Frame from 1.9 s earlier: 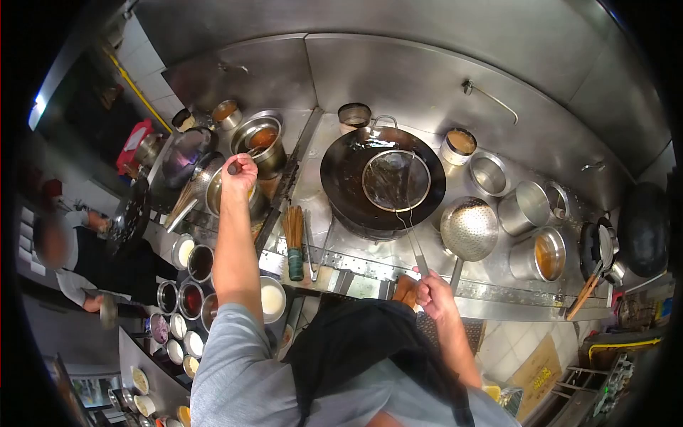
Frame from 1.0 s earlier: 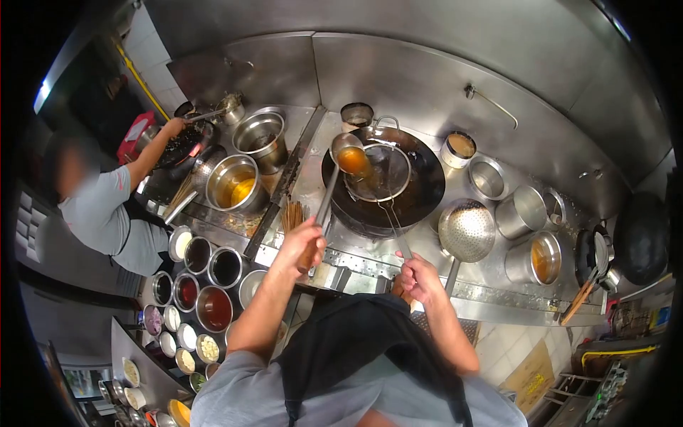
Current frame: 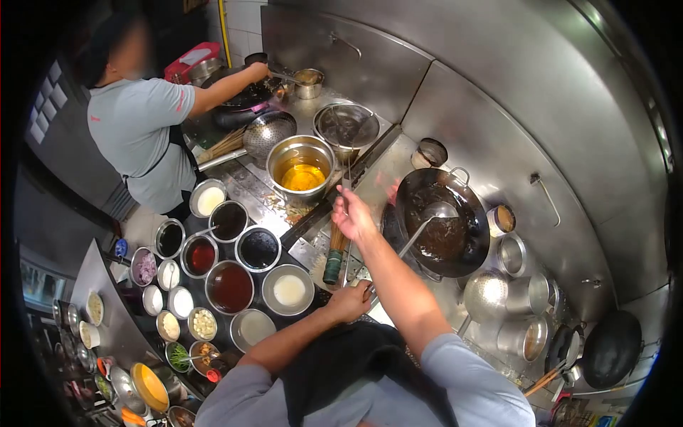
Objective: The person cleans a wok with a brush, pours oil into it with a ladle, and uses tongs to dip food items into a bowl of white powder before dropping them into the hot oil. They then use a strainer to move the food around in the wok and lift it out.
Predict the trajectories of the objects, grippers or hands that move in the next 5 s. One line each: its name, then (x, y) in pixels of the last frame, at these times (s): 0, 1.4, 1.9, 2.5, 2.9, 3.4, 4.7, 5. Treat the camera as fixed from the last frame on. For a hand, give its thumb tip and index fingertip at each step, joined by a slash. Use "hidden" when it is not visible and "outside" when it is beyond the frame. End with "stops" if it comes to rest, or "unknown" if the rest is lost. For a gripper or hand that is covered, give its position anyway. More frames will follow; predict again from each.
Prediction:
steel ladle with wooden handle: (418, 233) (529, 349) (524, 357) stops
left hand: (369, 297)/(367, 281) (511, 362)/(511, 357) (380, 373)/(370, 370) outside outside outside outside outside
right hand: (345, 187)/(338, 186) (476, 414)/(472, 407) (455, 396)/(448, 399) (332, 394)/(328, 391) (307, 367)/(309, 372) outside outside (314, 397)/(314, 399)

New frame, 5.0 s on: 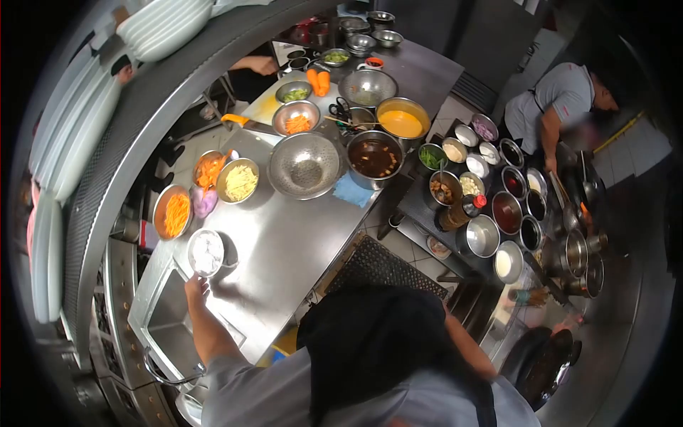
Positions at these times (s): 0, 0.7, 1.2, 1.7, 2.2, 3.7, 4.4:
steel bowl of white powder: (206, 252) (286, 231) (438, 255) (485, 336) (482, 349) (489, 348) (489, 348)
left hand: (196, 269)/(201, 273) (263, 234)/(263, 240) (438, 231)/(435, 231) (511, 317)/(510, 314) (442, 275)/(442, 275) (414, 276)/(408, 280) (330, 265)/(324, 246)
right hand: (421, 297)/(416, 297) (419, 317)/(421, 315) (462, 311)/(457, 310) (480, 358)/(480, 354) (472, 361)/(472, 359) (408, 380)/(405, 379) (417, 365)/(414, 366)

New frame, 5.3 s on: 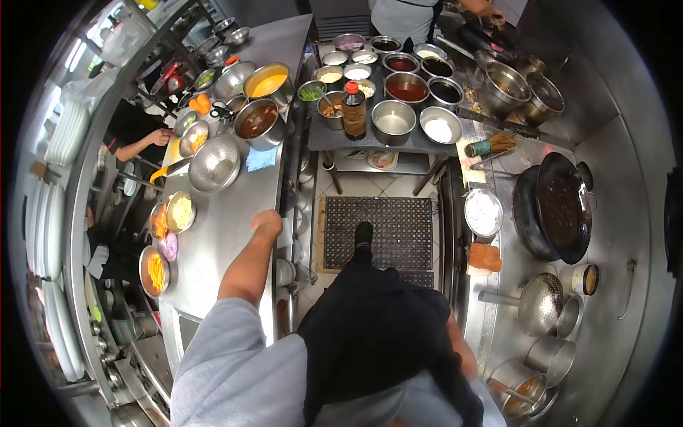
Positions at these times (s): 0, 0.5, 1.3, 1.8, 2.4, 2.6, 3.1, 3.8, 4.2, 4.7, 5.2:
steel bowl of white powder: (482, 212) (482, 212) (482, 212) (482, 212) (482, 212) (482, 212) (482, 212) (483, 213) (514, 225) (545, 285) (545, 283)
long metal tongs: (493, 157) (493, 157) (493, 157) (493, 157) (493, 157) (493, 157) (493, 157) (496, 166) (499, 165) (512, 171) (544, 178)
left hand: (273, 220)/(271, 217) (274, 218)/(272, 217) (274, 219)/(272, 217) (274, 221)/(272, 218) (274, 221)/(271, 217) (272, 220)/(269, 215) (395, 173)/(390, 176) (488, 172)/(495, 163) (483, 168)/(491, 155) (493, 187)/(497, 169) (524, 192)/(528, 177)
right hand: (433, 300)/(431, 299) (430, 292)/(428, 290) (429, 295)/(428, 296) (431, 295)/(430, 303) (433, 294)/(432, 304) (430, 290)/(430, 297) (478, 240)/(473, 239) (482, 230)/(478, 230) (504, 245)/(504, 243) (531, 303)/(530, 300) (532, 299)/(529, 296)

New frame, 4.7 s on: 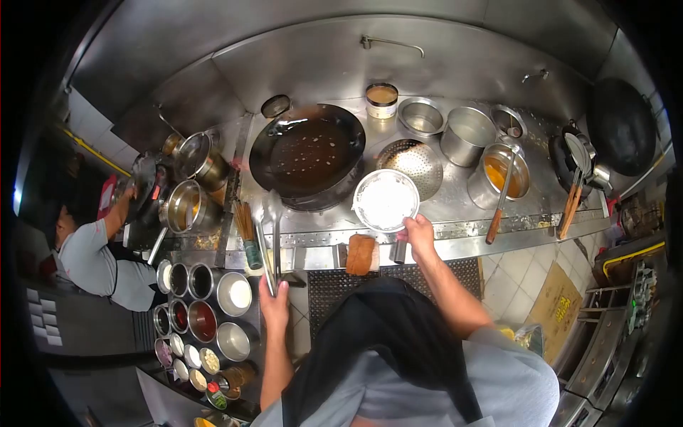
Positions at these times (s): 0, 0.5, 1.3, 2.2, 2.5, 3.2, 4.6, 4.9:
steel ladle with wooden handle: (506, 187) (506, 187) (506, 187) (496, 148) (449, 93) (436, 107) (514, 184) (512, 195)
steel bowl of white powder: (386, 201) (382, 201) (316, 256) stops
long metal tongs: (268, 243) (270, 212) (247, 279) (251, 260) (261, 250) (257, 245) (247, 261) (248, 278)
left hand: (285, 284)/(267, 273) (285, 265)/(268, 253) (251, 320)/(239, 309) (268, 299)/(254, 290) (279, 293)/(264, 285) (276, 284)/(264, 278) (256, 300)/(242, 292) (249, 315)/(234, 305)
right hand: (406, 217)/(402, 216) (401, 213)/(399, 216) (331, 262)/(333, 266) (476, 179)/(475, 182) (447, 121)/(452, 115) (452, 146)/(451, 139) (493, 207)/(506, 202) (339, 270)/(341, 272)

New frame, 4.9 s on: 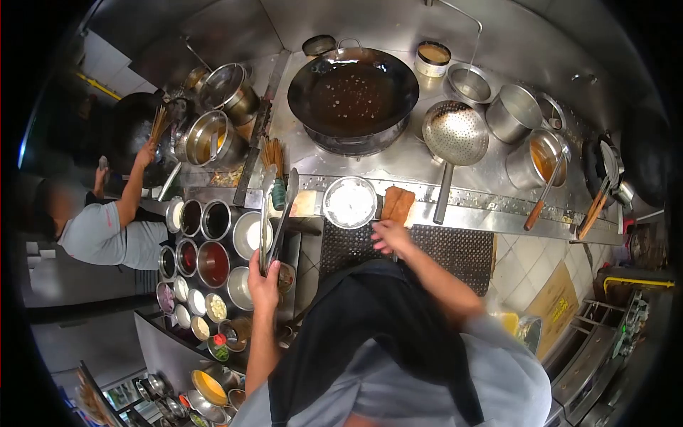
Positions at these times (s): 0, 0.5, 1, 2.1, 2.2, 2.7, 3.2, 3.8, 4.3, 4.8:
steel bowl of white powder: (350, 202) (351, 201) (385, 162) (423, 112) (423, 113) (468, 135) (479, 144) (472, 146) (464, 144) (468, 139)
long metal tongs: (275, 219) (269, 230) (341, 176) (410, 21) (395, 8) (330, 65) (316, 60) (393, 78) (406, 120) (443, 119)
clump of flour-coated food strips: hidden hidden hidden (487, 42) (479, 25) (368, 65) (369, 106) stops
left hand: (275, 260)/(258, 248) (255, 270)/(242, 254) (293, 194)/(303, 164) (342, 26)/outside (330, 13)/outside (304, 75)/(298, 65) (302, 82)/(287, 71) (353, 111)/(342, 84) (362, 130)/(365, 103) (413, 115)/(419, 94)
right hand: (377, 221)/(377, 224) (367, 211)/(366, 214) (415, 170)/(417, 177) (446, 126)/(443, 130) (446, 128)/(443, 130) (486, 155)/(482, 160) (497, 165)/(494, 169) (488, 166)/(484, 166) (477, 165)/(473, 167) (483, 160)/(479, 162)

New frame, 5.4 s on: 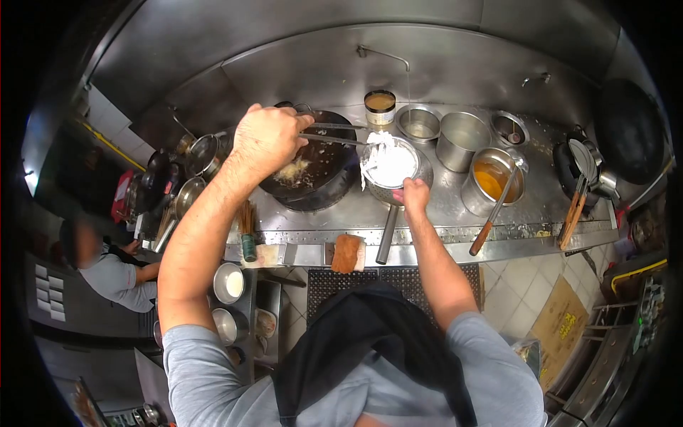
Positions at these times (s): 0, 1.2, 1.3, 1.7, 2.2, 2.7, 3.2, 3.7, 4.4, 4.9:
steel bowl of white powder: (391, 162) (389, 165) (390, 165) (389, 161) (385, 163) (399, 169) (396, 175) (390, 175) (387, 175) (368, 158)
long metal tongs: (333, 133) (348, 144) (347, 141) (334, 117) (307, 62) (236, 83) (258, 145) (322, 147) (346, 154) (278, 92)
clump of flour-coated food strips: (378, 146) (385, 144) (390, 143) (400, 127) (389, 86) (297, 89) (278, 156) (290, 156) stops
clump of flour-coated food strips: hidden hidden hidden hidden hidden hidden hidden hidden (384, 158) (344, 90)
left hand: (301, 142)/(307, 119) (321, 149)/(322, 130) (320, 148)/(321, 129) (296, 127)/(301, 101) (256, 79)/(260, 48) (202, 98)/(200, 75) (240, 157)/(237, 153) (287, 161)/(289, 138) (315, 161)/(319, 140) (232, 114)/(231, 88)
right hand: (406, 176)/(405, 181) (407, 181)/(403, 183) (408, 182)/(403, 184) (407, 178)/(404, 179) (403, 179)/(400, 180) (416, 186)/(414, 186) (416, 192)/(413, 196) (408, 190)/(405, 195) (403, 189)/(401, 194) (387, 175)/(385, 178)

